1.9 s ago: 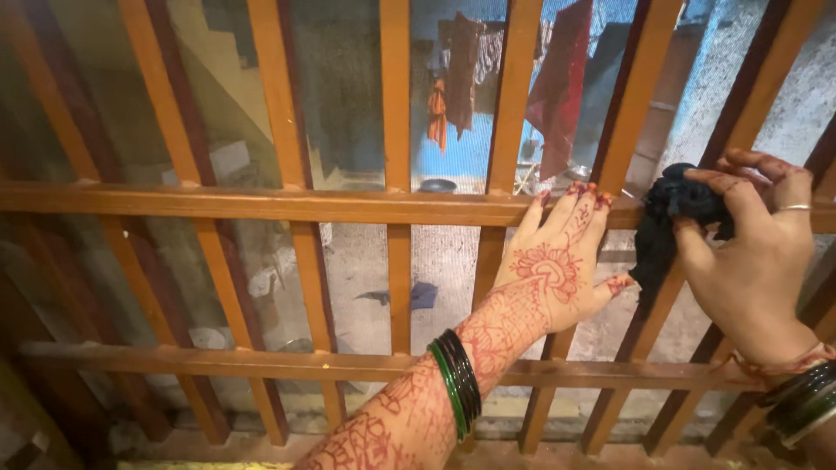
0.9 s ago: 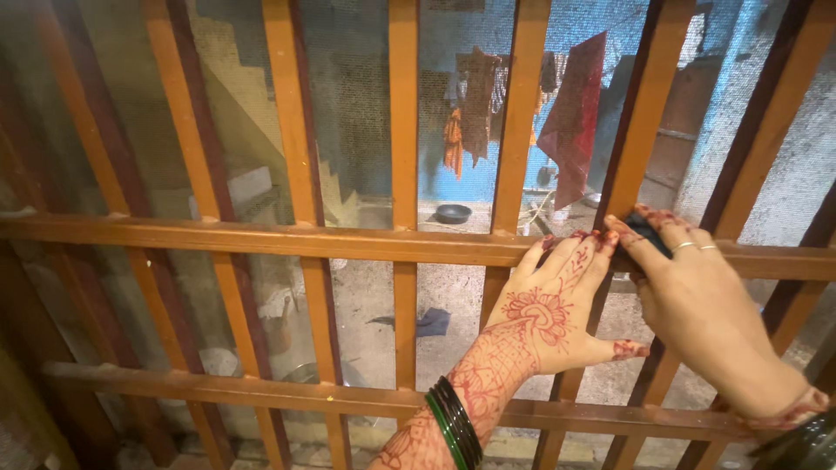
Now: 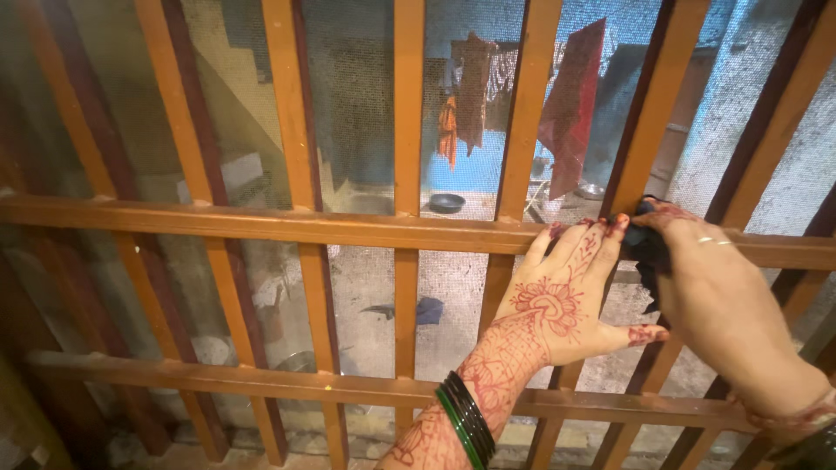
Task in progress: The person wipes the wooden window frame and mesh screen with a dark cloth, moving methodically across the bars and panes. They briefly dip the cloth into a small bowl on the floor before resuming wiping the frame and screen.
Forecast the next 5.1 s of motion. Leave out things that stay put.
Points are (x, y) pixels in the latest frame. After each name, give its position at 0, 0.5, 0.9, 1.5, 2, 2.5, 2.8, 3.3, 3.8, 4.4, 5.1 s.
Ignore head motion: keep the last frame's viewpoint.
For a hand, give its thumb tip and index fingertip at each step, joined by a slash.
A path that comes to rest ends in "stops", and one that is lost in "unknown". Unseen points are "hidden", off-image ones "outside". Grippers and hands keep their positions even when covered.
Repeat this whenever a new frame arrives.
dark cloth: (644, 244) (702, 237) (665, 237) (668, 241) (706, 243) (763, 240) (768, 237) (770, 229) (753, 234) (734, 234) outside
left hand: (661, 342)/(613, 213) (662, 345)/(613, 219) (663, 348)/(614, 217) (657, 350)/(618, 223) (624, 331)/(594, 225) (699, 341)/(685, 237) (708, 336)/(706, 233) (712, 338)/(696, 216) (704, 345)/(696, 217) (694, 347)/(694, 221) (701, 351)/(699, 221)
right hand: (662, 268)/(655, 220) (725, 263)/(709, 217) (697, 282)/(662, 217) (688, 280)/(655, 218) (747, 294)/(701, 229) (789, 283)/(763, 225) (785, 291)/(769, 227) (796, 265)/(764, 211) (778, 280)/(756, 219) (743, 276)/(729, 221) outside

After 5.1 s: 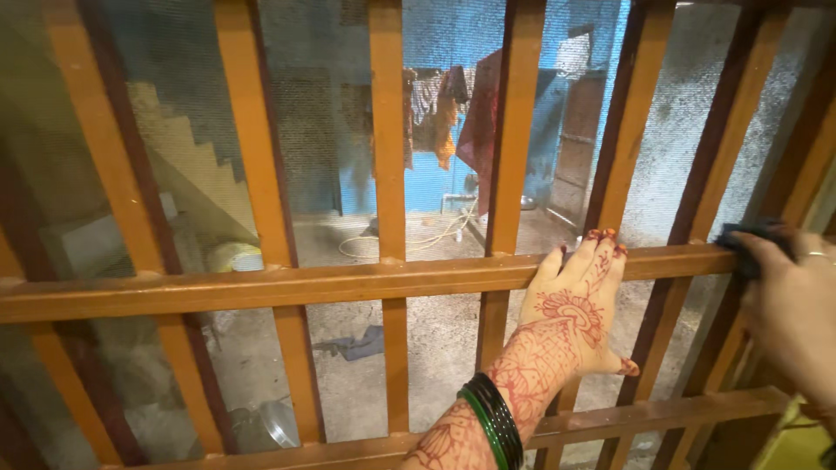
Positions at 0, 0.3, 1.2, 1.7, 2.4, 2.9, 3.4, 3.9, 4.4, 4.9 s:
dark cloth: (747, 245) (713, 259) (748, 256) (818, 246) (826, 235) (779, 254) (724, 271) (690, 248) (687, 262) (661, 241)
left hand: (633, 378)/(612, 247) (658, 370)/(644, 244) (695, 382)/(711, 244) (695, 381)/(715, 243) (693, 382)/(716, 242) (711, 387)/(727, 237) (705, 377)/(713, 229) (612, 348)/(603, 216) (611, 363)/(606, 234) (631, 302)/(622, 197)
right hand: (758, 281)/(745, 239) (707, 295)/(698, 242) (758, 295)/(743, 246) (835, 268)/(817, 237) outside/(820, 226) (777, 285)/(768, 241) (731, 298)/(728, 251) (698, 288)/(680, 233) (703, 274)/(678, 230) (677, 275)/(652, 232)

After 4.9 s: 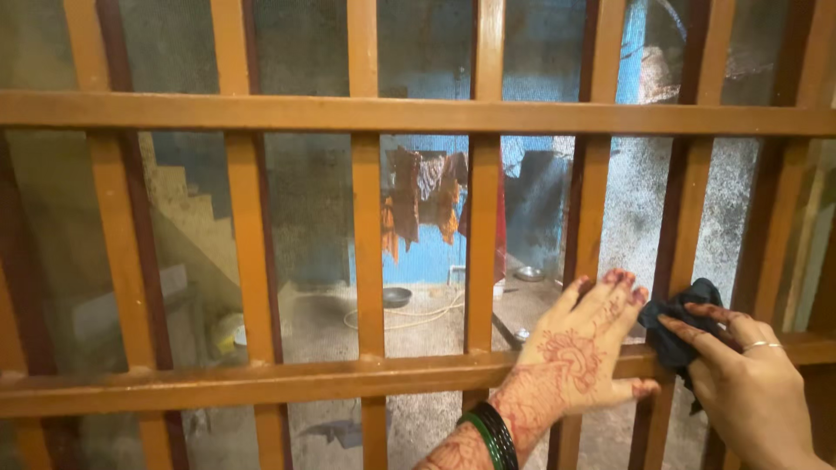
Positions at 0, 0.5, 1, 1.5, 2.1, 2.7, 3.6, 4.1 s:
dark cloth: (679, 326) (705, 219) (681, 319) (699, 190) (680, 307) (684, 266) (584, 310) (607, 217)
left hand: (661, 390)/(637, 284) (667, 342)/(639, 236) (655, 326)/(620, 224) (648, 336)/(619, 227) (656, 344)/(619, 231) (655, 347)/(616, 230) (570, 375)/(533, 266) (606, 332)/(566, 223)
right hand: (701, 360)/(669, 317) (728, 246)/(693, 207) (704, 355)/(674, 315) (738, 210)/(708, 165) (708, 340)/(667, 289) (709, 293)/(674, 249) (603, 338)/(568, 297) (625, 238)/(593, 199)

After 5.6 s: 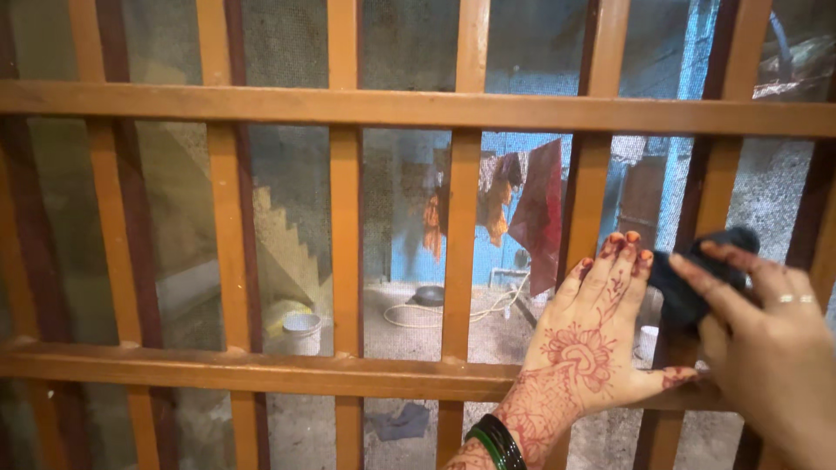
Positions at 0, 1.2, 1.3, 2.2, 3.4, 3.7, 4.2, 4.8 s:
dark cloth: (698, 277) (678, 336) (668, 337) (599, 253) (595, 220) (603, 200) (584, 313) (551, 319)
left hand: (686, 375)/(637, 246) (683, 404)/(648, 267) (660, 406)/(626, 273) (592, 389)/(549, 269) (589, 350)/(540, 235) (591, 347)/(541, 234) (578, 350)/(531, 239) (547, 361)/(473, 237)
right hand: (718, 311)/(680, 258) (675, 389)/(655, 329) (697, 371)/(656, 322) (621, 282)/(583, 240) (592, 258)/(577, 220) (598, 222)/(593, 181) (588, 350)/(567, 311) (561, 360)/(546, 319)

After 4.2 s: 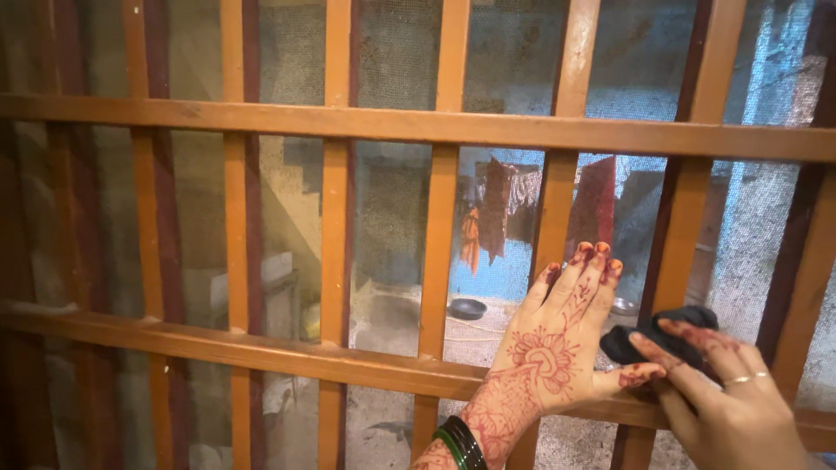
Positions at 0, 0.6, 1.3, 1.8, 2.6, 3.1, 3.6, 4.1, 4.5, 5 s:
dark cloth: (658, 339) (621, 341) (597, 368) (584, 369) (586, 365) (585, 367) (594, 371) (574, 367) (607, 379) (610, 386)
left hand: (651, 375)/(606, 257) (616, 383)/(546, 251) (578, 408)/(529, 269) (578, 402)/(536, 268) (576, 401)/(538, 265) (572, 408)/(537, 267) (569, 416)/(535, 275) (552, 416)/(537, 282) (557, 420)/(538, 282) (566, 425)/(540, 280)
right hand: (659, 379)/(640, 335) (629, 385)/(616, 341) (607, 385)/(588, 346) (583, 379)/(574, 345) (584, 375)/(577, 337) (589, 377)/(575, 338) (604, 380)/(590, 353) (574, 384)/(579, 360) (603, 384)/(615, 360) (625, 391)/(607, 360)

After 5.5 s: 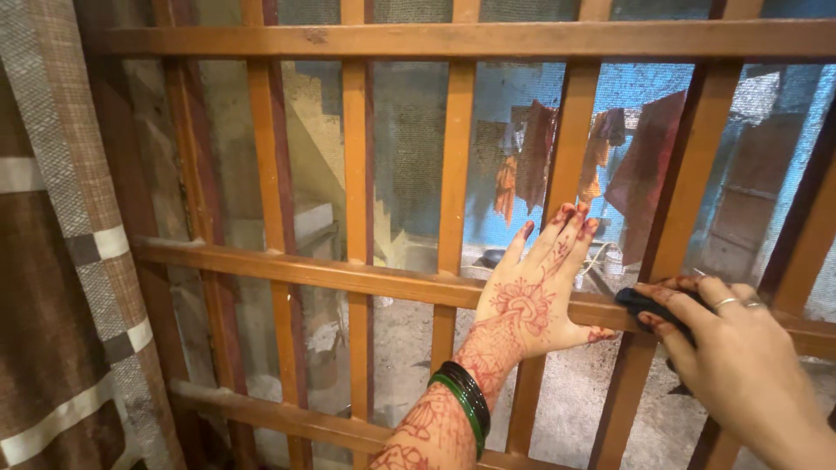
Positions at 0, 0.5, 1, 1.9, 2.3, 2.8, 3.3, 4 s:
dark cloth: (650, 311) (624, 306) (607, 304) (612, 300) (608, 296) (603, 296) (617, 303) (657, 262)
right hand: (655, 322)/(659, 292) (626, 326)/(619, 284) (612, 321)/(605, 282) (619, 310)/(622, 281) (620, 313)/(620, 278) (611, 315)/(611, 277) (627, 329)/(618, 288) (654, 295)/(640, 259)

